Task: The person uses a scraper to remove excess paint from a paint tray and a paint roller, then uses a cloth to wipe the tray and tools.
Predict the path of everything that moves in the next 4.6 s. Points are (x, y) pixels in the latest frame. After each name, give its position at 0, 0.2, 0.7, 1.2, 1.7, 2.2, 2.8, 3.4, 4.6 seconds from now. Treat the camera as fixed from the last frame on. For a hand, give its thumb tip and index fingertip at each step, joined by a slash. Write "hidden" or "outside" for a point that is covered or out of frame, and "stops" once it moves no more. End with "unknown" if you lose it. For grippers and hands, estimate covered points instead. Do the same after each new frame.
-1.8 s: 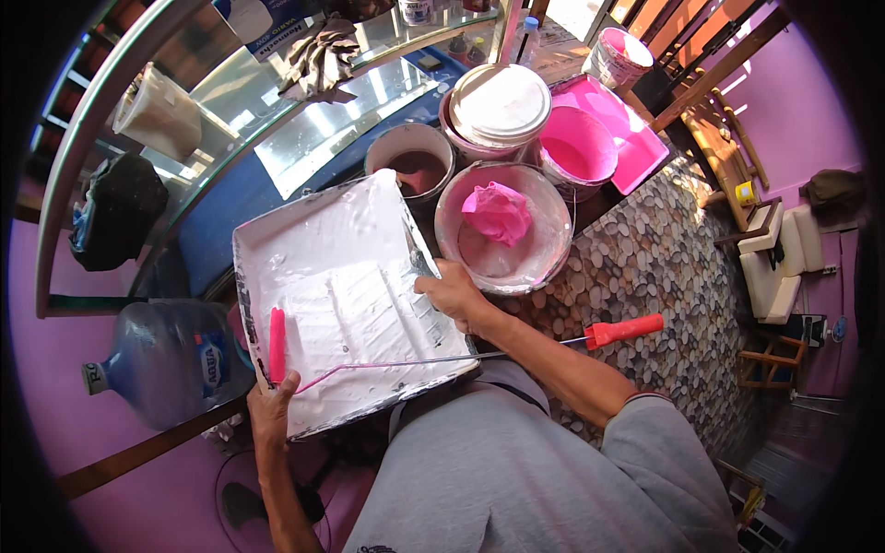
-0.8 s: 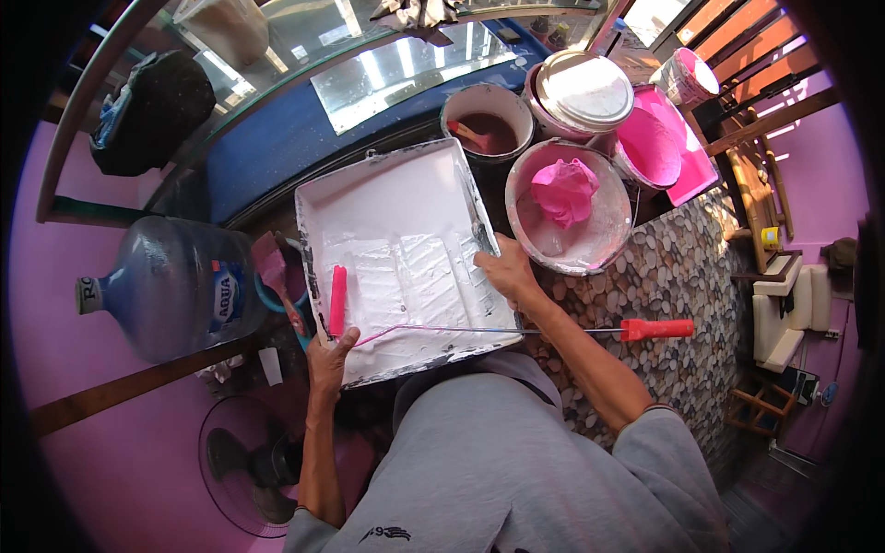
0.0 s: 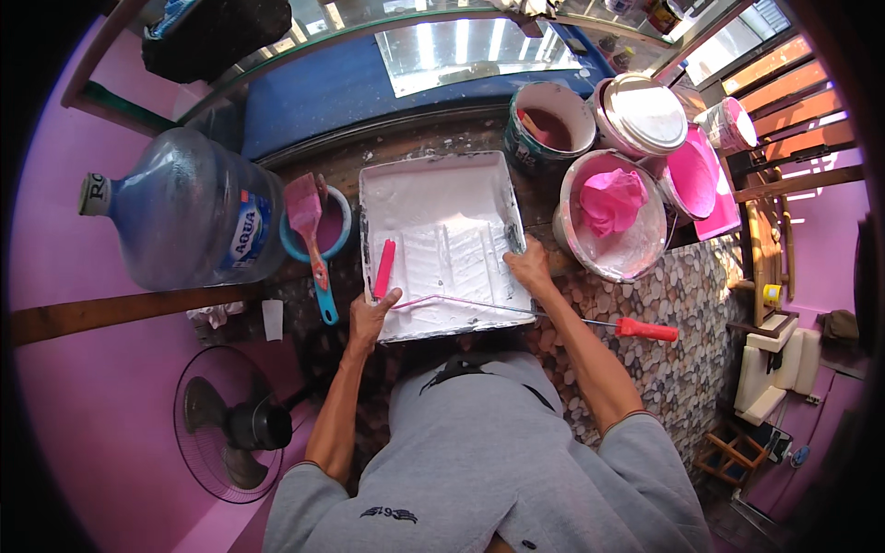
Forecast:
metal scraper with dark handle: (513, 239) (508, 235) (491, 232) (473, 229) (423, 224) (435, 215) (433, 218) (423, 219) (462, 226)
right hand: (509, 253)/(516, 239) (508, 248)/(511, 237) (507, 229)/(510, 222) (477, 240)/(482, 222) (433, 236)/(435, 222) (443, 232)/(442, 219) (437, 231)/(438, 219) (424, 230)/(426, 218) (464, 237)/(468, 226)

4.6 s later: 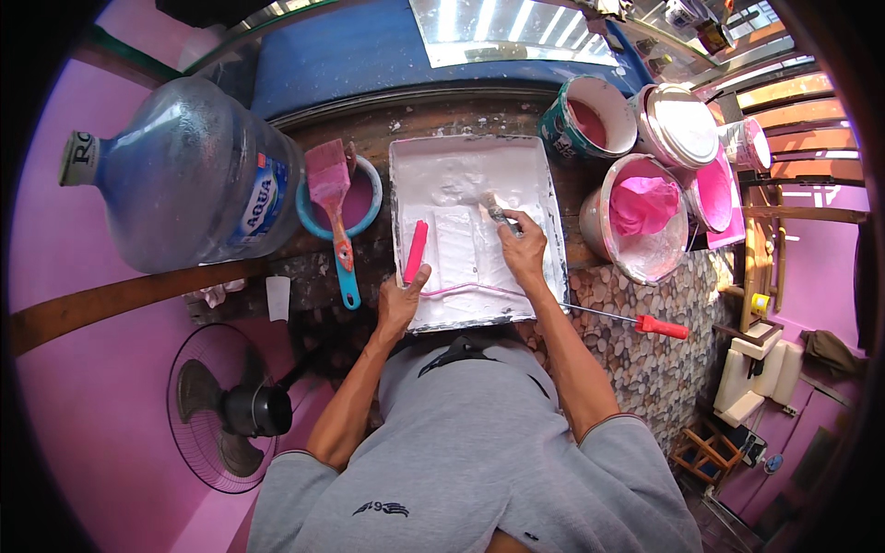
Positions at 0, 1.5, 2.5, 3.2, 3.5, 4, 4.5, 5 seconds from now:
metal scraper with dark handle: (499, 214) (504, 212) (485, 197) (458, 180) (455, 184) (449, 172) (488, 206) (524, 186)
right hand: (501, 226)/(505, 215) (507, 224)/(512, 213) (493, 216)/(494, 201) (483, 199)/(471, 188) (477, 197)/(467, 190) (470, 186)/(464, 181) (513, 223)/(503, 215) (544, 203)/(532, 191)

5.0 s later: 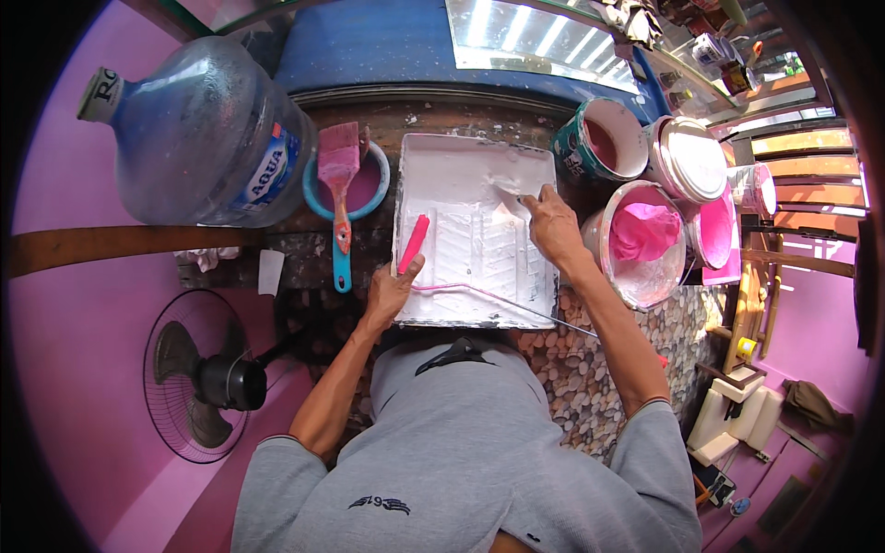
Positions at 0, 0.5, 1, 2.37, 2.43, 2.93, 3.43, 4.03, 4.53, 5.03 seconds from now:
metal scraper with dark handle: (520, 195) (505, 196) (546, 199) (489, 191) (490, 178) (481, 172) (464, 178) (462, 190) (555, 213) (497, 215)
right hand: (537, 214)/(526, 201) (516, 212)/(513, 203) (558, 221)/(549, 206) (511, 202)/(503, 192) (512, 197)/(505, 188) (497, 185)/(492, 179) (482, 187)/(473, 181) (482, 205)/(477, 198) (564, 226)/(566, 218) (506, 230)/(510, 224)

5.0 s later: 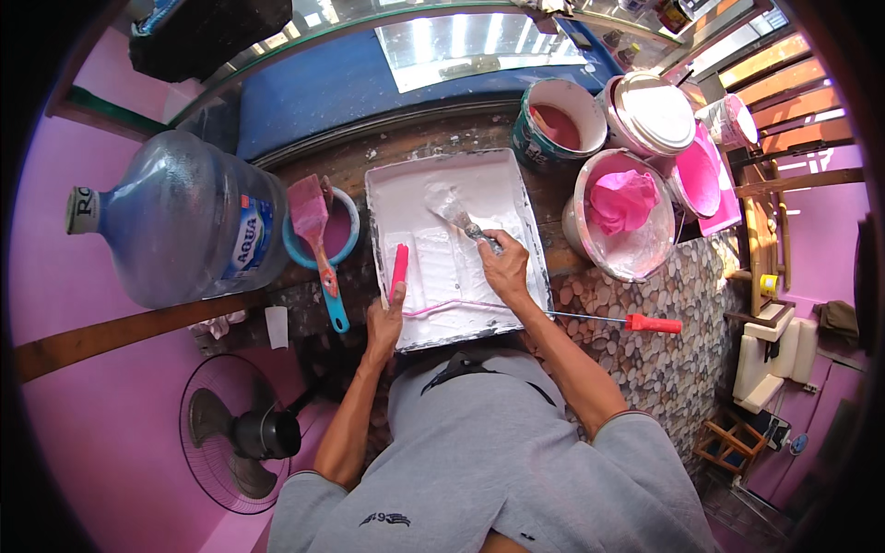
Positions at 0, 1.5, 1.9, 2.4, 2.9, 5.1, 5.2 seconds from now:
metal scraper with dark handle: (470, 228) (448, 221) (441, 218) (482, 225) (508, 221) (496, 230) (472, 235)
right hand: (481, 240)/(485, 233) (452, 233)/(455, 226) (446, 229)/(450, 222) (490, 235)/(494, 227) (511, 238)/(517, 230) (500, 240)/(506, 234) (477, 245)/(484, 240)

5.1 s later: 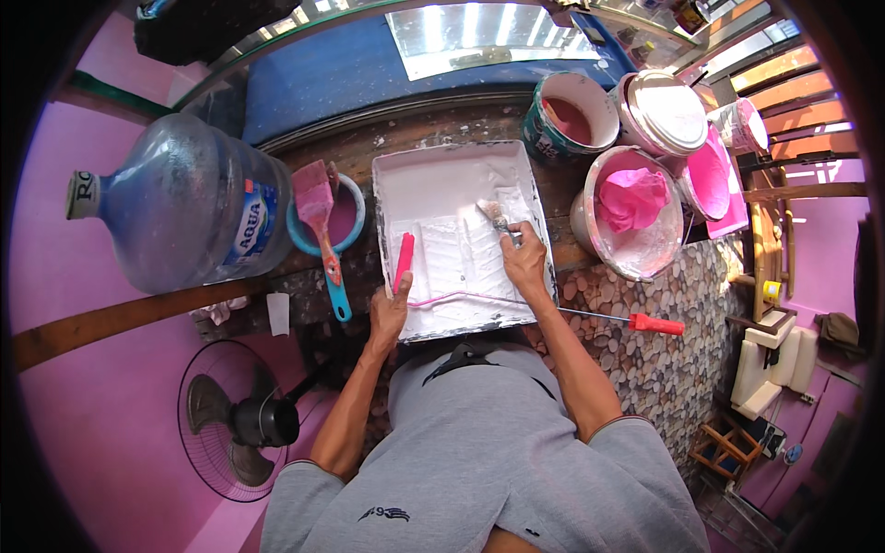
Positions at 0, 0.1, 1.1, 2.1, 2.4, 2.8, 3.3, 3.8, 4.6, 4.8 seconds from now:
metal scraper with dark handle: (502, 224) (477, 227) (441, 220) (436, 211) (474, 215) (522, 217) (498, 223) (517, 221) (508, 228) (500, 230)
right hand: (505, 234)/(512, 228) (482, 238)/(489, 233) (449, 228)/(453, 224) (445, 221)/(450, 214) (485, 226)/(490, 220) (525, 230)/(532, 221) (513, 236)/(518, 228) (523, 233)/(527, 226) (512, 245)/(519, 235) (502, 248)/(508, 237)

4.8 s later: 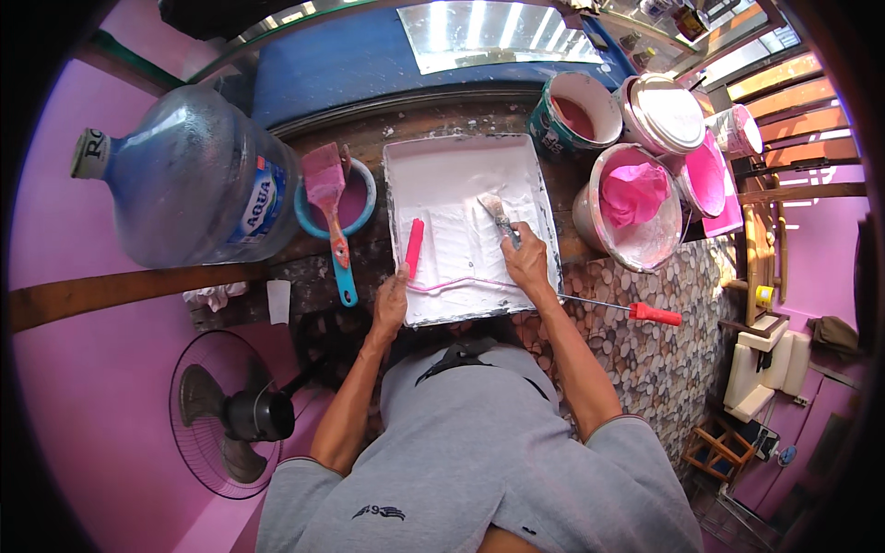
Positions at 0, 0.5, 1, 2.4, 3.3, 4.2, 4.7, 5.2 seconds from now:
white paint tray: (467, 229) (469, 224) (469, 224) (477, 230) (496, 274) (491, 326) (500, 331) (510, 328)
pink paint roller with red handle: (521, 288) (521, 286) (521, 286) (530, 301) (565, 327) (573, 292) (565, 272) (569, 279)
metal scraper with dark handle: (503, 223) (472, 209) (503, 214) (524, 253) stops
left hand: (403, 266)/(410, 275) (412, 301)/(379, 287) (358, 278)/(349, 286) (431, 243)/(418, 249) (454, 303)/(432, 304) (484, 384)/(467, 375) (506, 381)/(493, 373) (514, 390)/(515, 375)
right hand: (507, 238)/(513, 228) (483, 220)/(488, 212) (509, 229)/(516, 220) (543, 211)/(544, 231) (560, 232)/(560, 239) (504, 245)/(523, 233) (493, 256)/(504, 229) (494, 251)/(500, 225)

